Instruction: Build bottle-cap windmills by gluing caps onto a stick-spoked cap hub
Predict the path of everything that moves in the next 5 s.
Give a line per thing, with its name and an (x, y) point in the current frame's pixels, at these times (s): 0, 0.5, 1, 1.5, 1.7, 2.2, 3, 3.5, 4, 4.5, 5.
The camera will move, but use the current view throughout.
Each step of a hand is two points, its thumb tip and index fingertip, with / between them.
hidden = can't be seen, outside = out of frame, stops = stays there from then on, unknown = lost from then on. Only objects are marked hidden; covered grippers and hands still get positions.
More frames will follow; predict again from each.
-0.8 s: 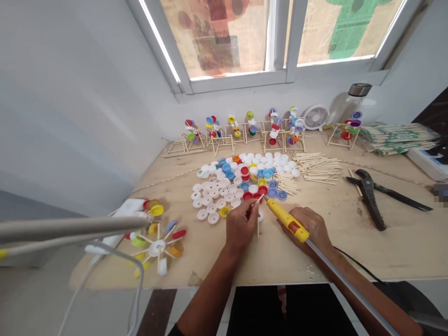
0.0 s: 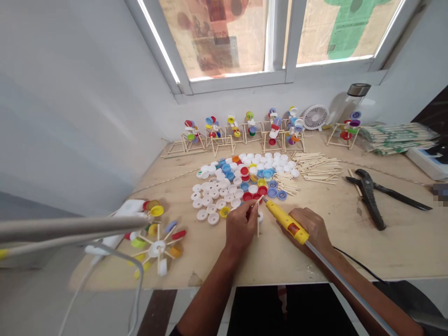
yellow hot glue gun: (288, 222) (306, 211) (338, 207) (357, 203) (383, 198) (384, 197) (389, 203) stops
short wooden stick: (258, 201) (257, 200) (257, 200) (249, 198) (250, 199) (251, 199) (269, 222) (268, 224) (266, 213) stops
left hand: (258, 206)/(260, 204) (256, 207)/(259, 205) (255, 206)/(258, 204) (252, 202)/(253, 197) (252, 203)/(253, 197) (253, 203)/(253, 197) (273, 232)/(275, 231) (272, 236)/(277, 237) (250, 218)/(254, 215) stops
right hand: (283, 223)/(289, 227) (295, 212)/(302, 218) (339, 207)/(340, 207) (349, 213)/(360, 208) (372, 215)/(391, 207) (384, 207)/(387, 199) (299, 234)/(291, 229) (270, 227)/(268, 228) (270, 214)/(269, 218) stops

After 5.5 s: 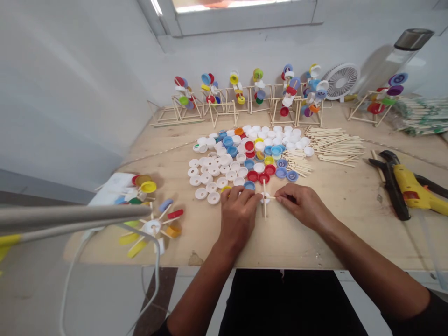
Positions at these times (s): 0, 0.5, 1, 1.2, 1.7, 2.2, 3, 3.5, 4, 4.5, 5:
periwinkle blue bottle cap: (292, 175) (292, 175) (292, 175) (292, 175) (292, 175) (292, 175) (292, 175) (292, 175) (292, 175) (291, 178) (273, 184)
left hand: (256, 199)/(263, 198) (257, 199)/(263, 198) (255, 205)/(264, 196) (270, 216)/(268, 197) (278, 224)/(270, 199) (270, 218)/(266, 196) (252, 214)/(257, 209) (245, 194)/(250, 186) (243, 188)/(247, 189) stops
right hand: (279, 197)/(275, 201) (279, 198)/(275, 201) (281, 196)/(276, 197) (286, 194)/(280, 193) (290, 192)/(282, 191) (293, 189)/(285, 186) (294, 188)/(286, 186) (294, 189)/(285, 186) (312, 176)/(304, 173) (300, 180)/(295, 180) (290, 176)/(287, 177)

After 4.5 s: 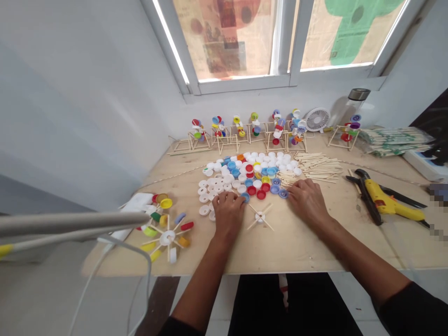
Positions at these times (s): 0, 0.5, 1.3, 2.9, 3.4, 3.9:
periwinkle blue bottle cap: (283, 193) (269, 199) (274, 197) (266, 190) stops
right hand: (290, 194)/(287, 194) (281, 190)/(279, 191) (280, 195)/(275, 196) (286, 188)/(278, 187) stops

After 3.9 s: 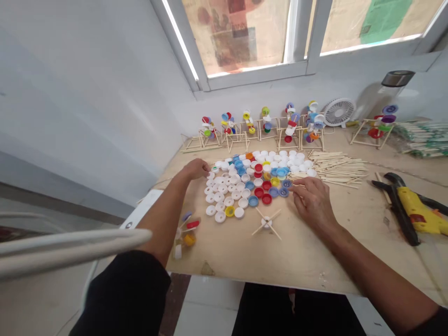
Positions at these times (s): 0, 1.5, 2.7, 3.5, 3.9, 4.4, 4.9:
left hand: (209, 173)/(207, 172) (213, 183)/(211, 178) (249, 205)/(245, 187) (250, 193)/(254, 189) (257, 195)/(260, 195) (262, 201)/(266, 203) (272, 196)/(272, 198)
right hand: (296, 194)/(288, 191) (301, 190)/(294, 188) (300, 191)/(294, 191) (314, 182)/(308, 182) (312, 186)/(308, 187) stops

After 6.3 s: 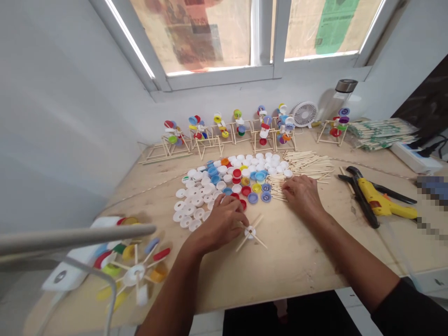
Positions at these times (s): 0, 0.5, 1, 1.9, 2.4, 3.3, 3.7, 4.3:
white cap hub with stick spokes: (250, 231) (258, 212) stops
short wooden stick: hidden hidden hidden (268, 202) (252, 200) (247, 191) (247, 191) (257, 196)
left hand: (241, 229)/(248, 231) (248, 210)/(252, 214) (245, 210)/(253, 209) (265, 213)/(270, 201) (253, 204)/(258, 192) (244, 197)/(250, 189) (243, 198)/(249, 189) (254, 204)/(260, 193)
right hand: (286, 189)/(283, 192) (288, 188)/(286, 191) (287, 191)/(285, 193) (268, 205)/(269, 207) (271, 202)/(268, 202) (278, 193)/(275, 193) (278, 193)/(275, 194) (269, 202)/(264, 195)

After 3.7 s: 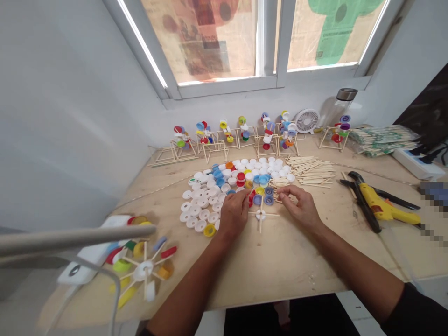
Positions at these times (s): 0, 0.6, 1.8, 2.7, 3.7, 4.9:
yellow hot glue gun: (379, 206) (379, 206) (379, 206) (379, 206) (358, 182) (280, 208)
short wooden stick: (250, 193) (259, 198) (242, 190) (248, 191) stops
left hand: (247, 200)/(253, 191) (257, 205)/(262, 195) (244, 196)/(246, 186) (248, 199)/(250, 188) (248, 199)/(251, 187) (248, 197)/(250, 191)
right hand: (280, 196)/(277, 196) (271, 204)/(267, 197) (286, 228)/(292, 242) (402, 204)/(395, 189) (342, 190)/(345, 188) (272, 213)/(277, 213)

